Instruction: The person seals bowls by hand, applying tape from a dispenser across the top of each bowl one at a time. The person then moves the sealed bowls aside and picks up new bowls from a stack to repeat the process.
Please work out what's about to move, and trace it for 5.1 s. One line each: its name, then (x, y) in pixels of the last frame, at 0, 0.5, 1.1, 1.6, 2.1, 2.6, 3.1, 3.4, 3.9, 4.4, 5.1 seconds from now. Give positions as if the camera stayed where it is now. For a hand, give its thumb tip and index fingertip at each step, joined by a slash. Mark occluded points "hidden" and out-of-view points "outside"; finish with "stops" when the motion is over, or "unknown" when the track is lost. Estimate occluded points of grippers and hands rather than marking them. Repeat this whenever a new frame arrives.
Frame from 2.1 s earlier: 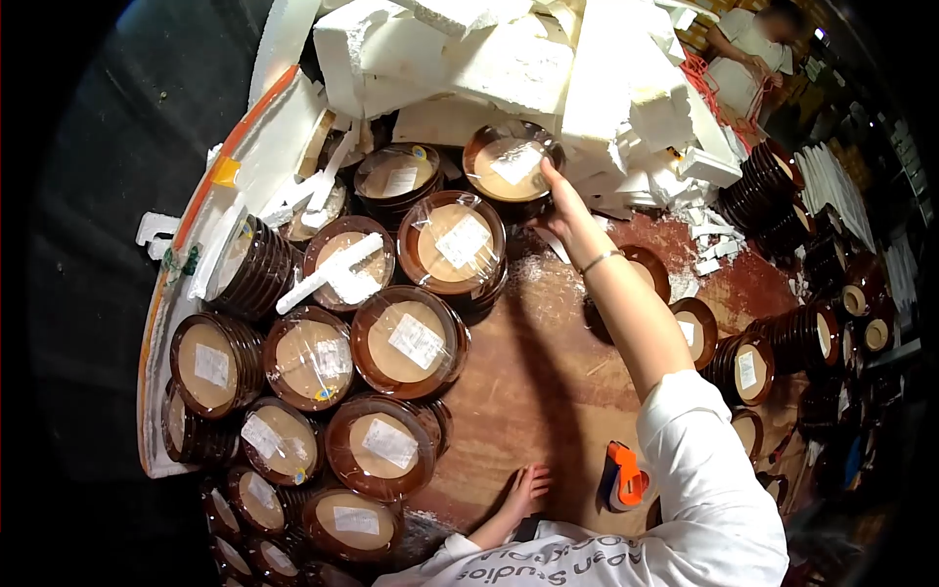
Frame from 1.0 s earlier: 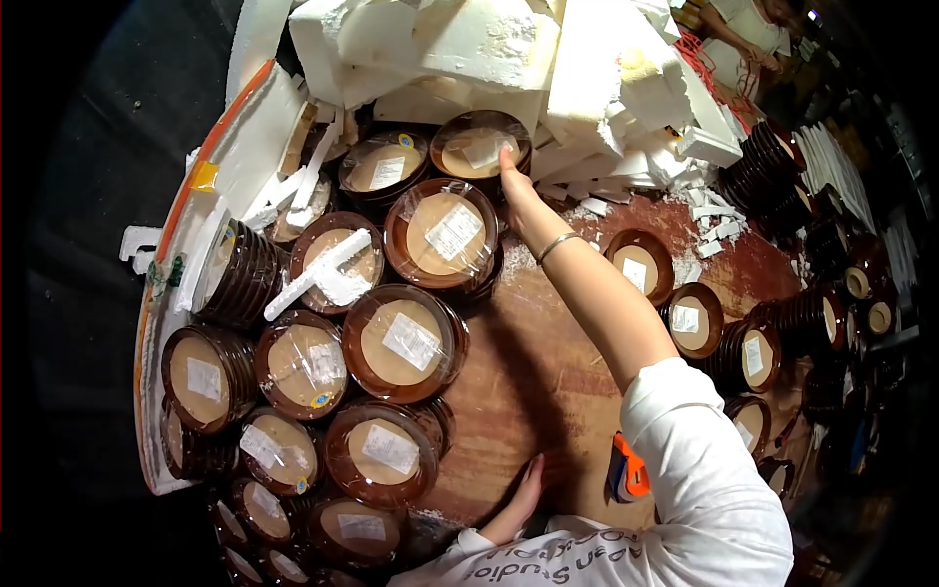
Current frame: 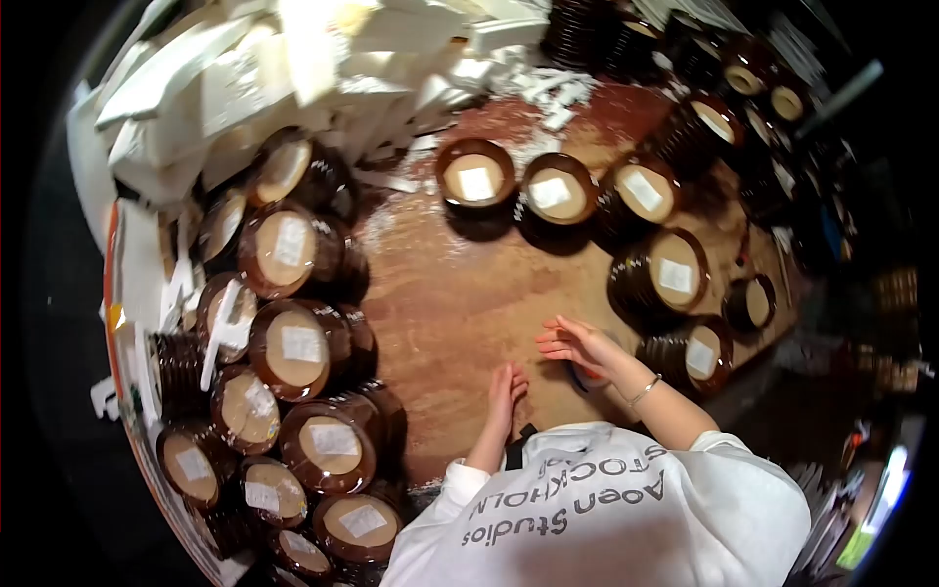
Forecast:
orange and blue tape dispenser: (588, 374) (588, 374) (588, 374) (588, 374) (588, 374) (588, 374) (585, 354) (582, 345) (611, 417) (597, 473) (622, 491)
stack of brown labeled bowls: (475, 181) (475, 181) (475, 181) (474, 178) (472, 184) (472, 365) (481, 399) (488, 393) stops
left hand: (505, 371)/(513, 367) (587, 320)/(577, 308) (497, 313)/(484, 307) (452, 190)/(430, 200) (448, 170)/(458, 179) (444, 376)/(452, 363) (455, 416)/(466, 400) (477, 424)/(470, 416) (561, 522)/(507, 499) (611, 551)/(611, 529) (612, 560)/(624, 542)
right hand: (561, 317)/(546, 326) (652, 365)/(644, 356) (590, 290)/(560, 295) (494, 196)/(494, 219) (486, 193)/(483, 198) (492, 362)/(497, 346) (564, 386)/(588, 363) (570, 373)/(587, 356) (631, 455)/(607, 435) (607, 519)/(605, 494) (636, 518)/(618, 507)

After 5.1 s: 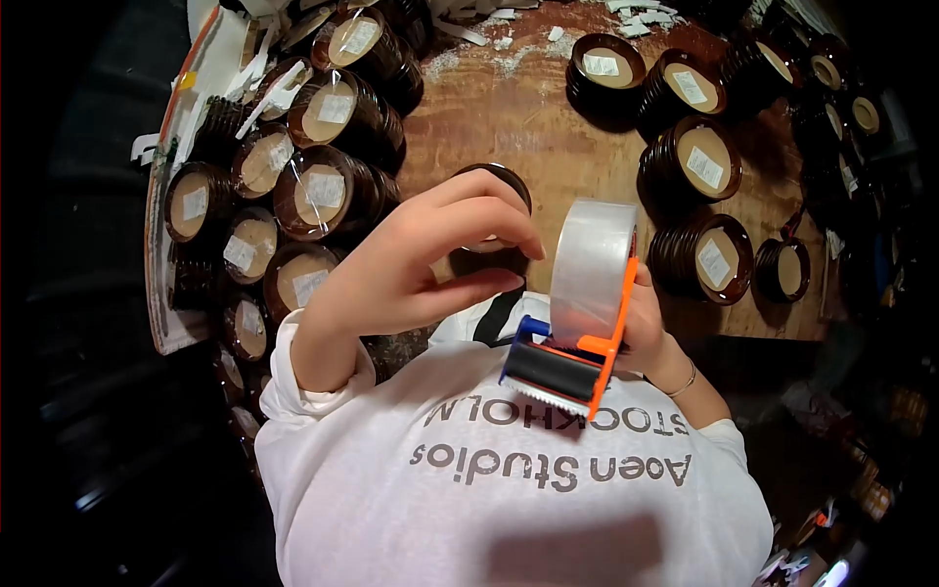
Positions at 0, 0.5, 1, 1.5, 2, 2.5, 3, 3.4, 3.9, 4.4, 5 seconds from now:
orange and blue tape dispenser: (578, 313) (582, 342) (562, 309) (540, 296) (720, 255) (492, 112) (469, 115) (517, 117) (562, 145) (579, 182) (611, 309)
left hand: (514, 297)/(535, 252) (579, 325)/(581, 275) (551, 259)/(551, 204) (515, 242)/(509, 235) (256, 232)/(256, 225) (413, 233)/(417, 238) (457, 223)/(458, 226) (444, 228)/(452, 232) (428, 227)/(428, 232) (489, 248)/(493, 224) (464, 249)/(479, 224)
right hand: (581, 344)/(563, 308) (580, 372)/(559, 325) (564, 365)/(565, 320) (553, 354)/(546, 313) (775, 307)/(720, 259) (445, 128)/(499, 83) (417, 131)/(468, 87) (476, 118)/(520, 94) (537, 142)/(572, 131) (576, 182)/(590, 188) (616, 312)/(615, 312)

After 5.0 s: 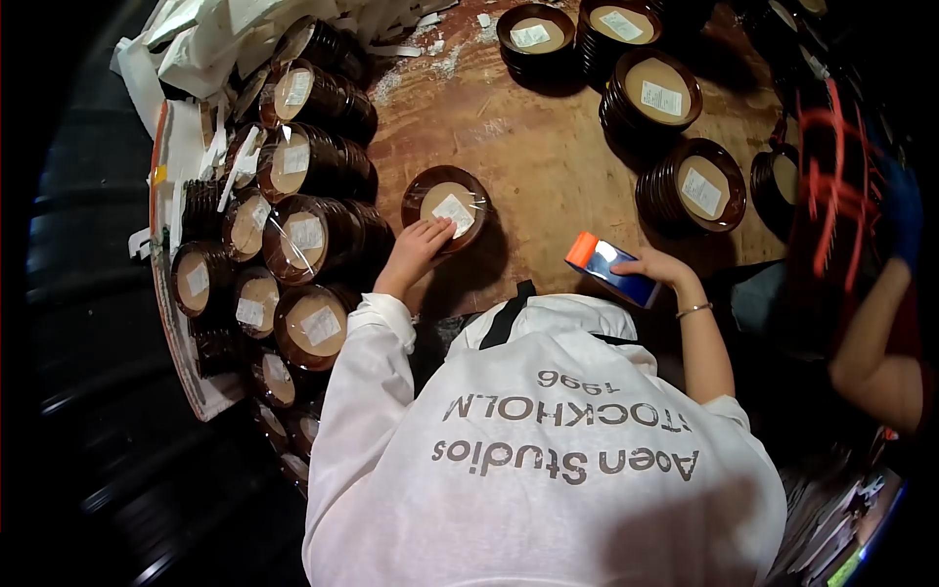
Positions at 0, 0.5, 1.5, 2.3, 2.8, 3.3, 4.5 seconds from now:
orange and blue tape dispenser: (610, 270) (565, 264) (600, 225) (561, 197) (503, 195) (504, 222) (506, 91)
stack of brown labeled bowls: (446, 208) (442, 210) (443, 208) (441, 207) (460, 183) stops
left hand: (447, 252)/(453, 224) (511, 262)/(530, 235) (496, 237)/(502, 216) (407, 190)/(429, 197) (443, 203)/(467, 204) (446, 193)/(447, 217) (389, 185)/(399, 198)
right hand: (612, 271)/(614, 271) (548, 258)/(561, 262) (616, 207)/(600, 213) (598, 185)/(569, 197) (528, 226)/(511, 207) (527, 265)/(512, 234) (494, 78)/(538, 74)

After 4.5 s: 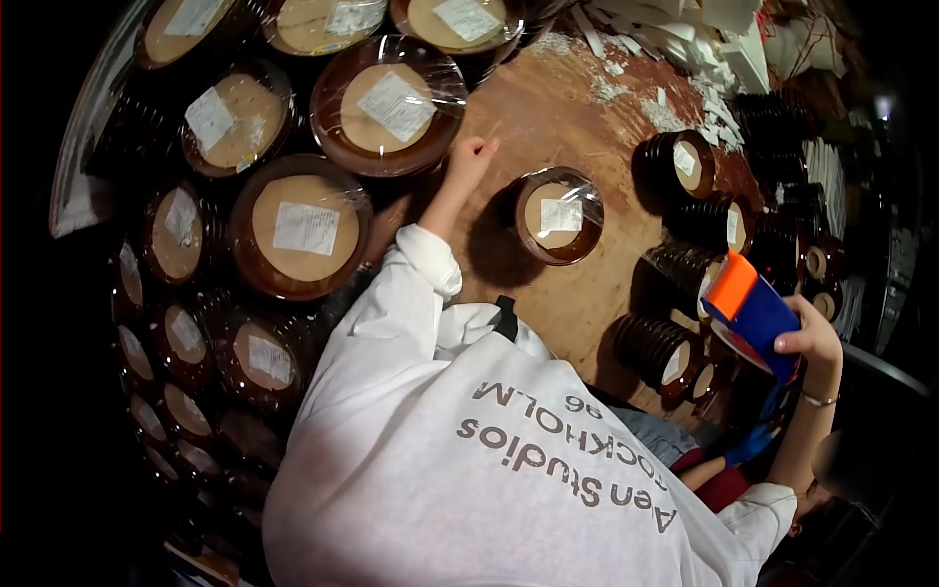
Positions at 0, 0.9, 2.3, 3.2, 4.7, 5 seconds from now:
orange and blue tape dispenser: (750, 316) (722, 275) (628, 288) (575, 251) (613, 255) (654, 257)
stack of brown labeled bowls: (558, 216) (557, 217) (625, 226) (625, 182) (600, 161) (610, 193)
left hand: (498, 141)/(488, 158) (511, 179)/(493, 178) (564, 237)/(581, 212) (585, 142)/(566, 101) (553, 127)/(542, 107) (578, 169)/(551, 174)
right hand: (778, 347)/(758, 318) (750, 296)/(733, 275) (646, 288)/(625, 281) (602, 248)/(588, 244) (637, 262)/(627, 253) (676, 259)/(655, 250)

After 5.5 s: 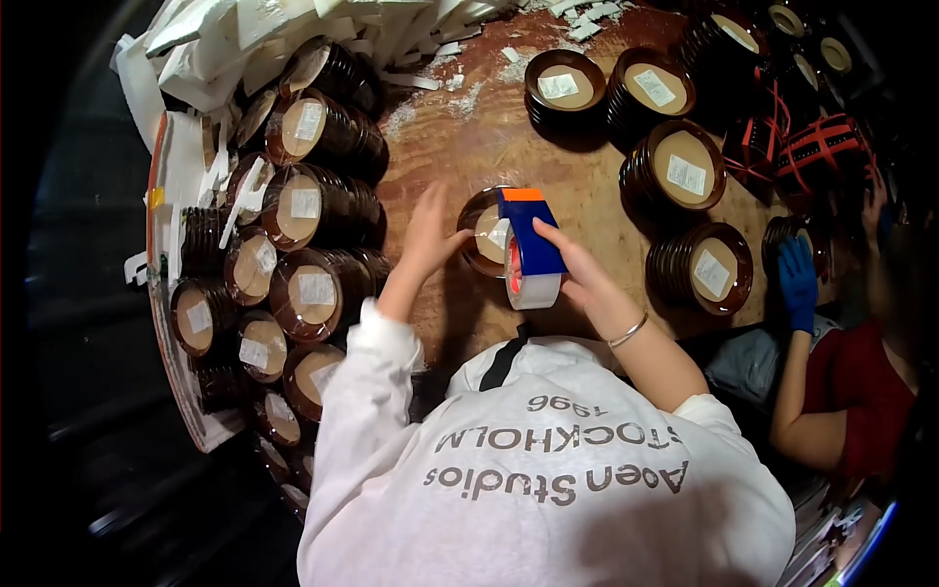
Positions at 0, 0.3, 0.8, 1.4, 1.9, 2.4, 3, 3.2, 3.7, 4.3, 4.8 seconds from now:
orange and blue tape dispenser: (530, 247) (527, 241) (527, 243) (542, 278) (588, 321) (574, 294) (596, 255) (585, 262) (588, 271) stops
stack of brown labeled bowls: (493, 230) (495, 229) (490, 230) (500, 227) (508, 221) (506, 222) (507, 221) (507, 221) (507, 223) (480, 248) (415, 325)
left hand: (463, 229)/(439, 180) (490, 217)/(482, 177) (475, 207)/(466, 194) (490, 207)/(488, 203) (478, 208)/(478, 202) (521, 277)/(535, 261) (503, 309)/(500, 303) (498, 308)/(492, 299) (469, 232)/(470, 229) (451, 272)/(453, 266) (423, 368)/(435, 358)
right hand: (538, 220)/(520, 241) (533, 216)/(516, 234) (529, 214)/(512, 235) (542, 269)/(533, 289) (590, 319)/(588, 334) (563, 284)/(564, 293) (573, 273)/(594, 265) (559, 281)/(580, 270) (522, 219)/(522, 224) (491, 256)/(495, 245) (427, 323)/(433, 306)

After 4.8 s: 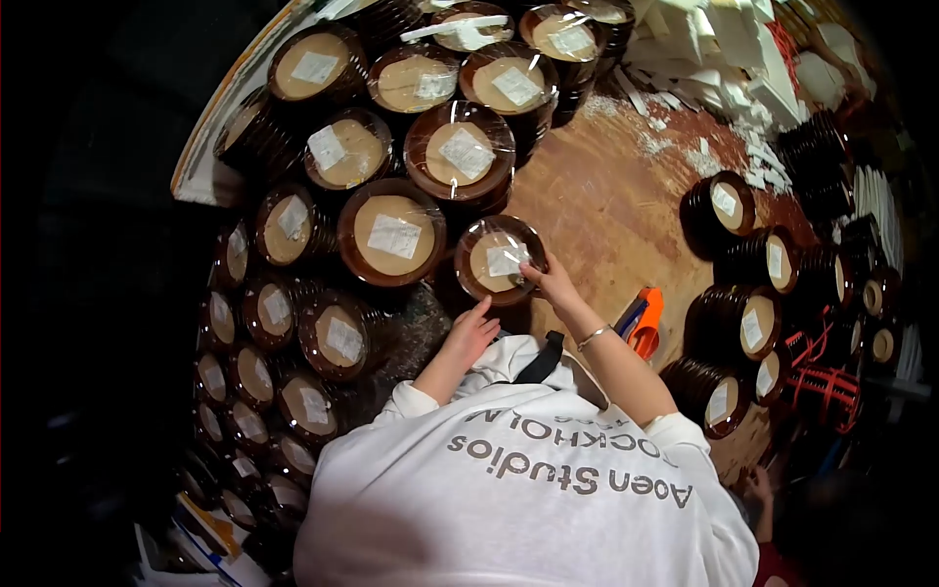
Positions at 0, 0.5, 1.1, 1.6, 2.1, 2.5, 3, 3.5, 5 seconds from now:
orange and blue tape dispenser: (640, 324) (640, 324) (640, 324) (640, 324) (640, 324) (640, 324) (644, 330) (665, 337) (633, 395)
stack of brown labeled bowls: (499, 260) (479, 276) hidden hidden (479, 274) stops
stack of brown labeled bowls: (719, 204) (719, 204) (719, 204) (719, 207) (674, 213) (595, 269) (598, 278) (611, 285) (611, 285)
left hand: (483, 299)/(490, 299) (481, 304)/(499, 311) (696, 243)/(677, 217) (726, 192)/(708, 168) (667, 201)/(662, 192) (576, 266)/(569, 253) (580, 288)/(561, 271) (610, 276)/(593, 229) (671, 329)/(667, 310)
right hand: (520, 268)/(528, 258) (499, 299)/(500, 296) (726, 266)/(701, 265) (737, 217)/(721, 243) (686, 228)/(688, 230) (616, 279)/(626, 281) (617, 332)/(639, 335) (671, 340)/(662, 335) (627, 444)/(650, 396)

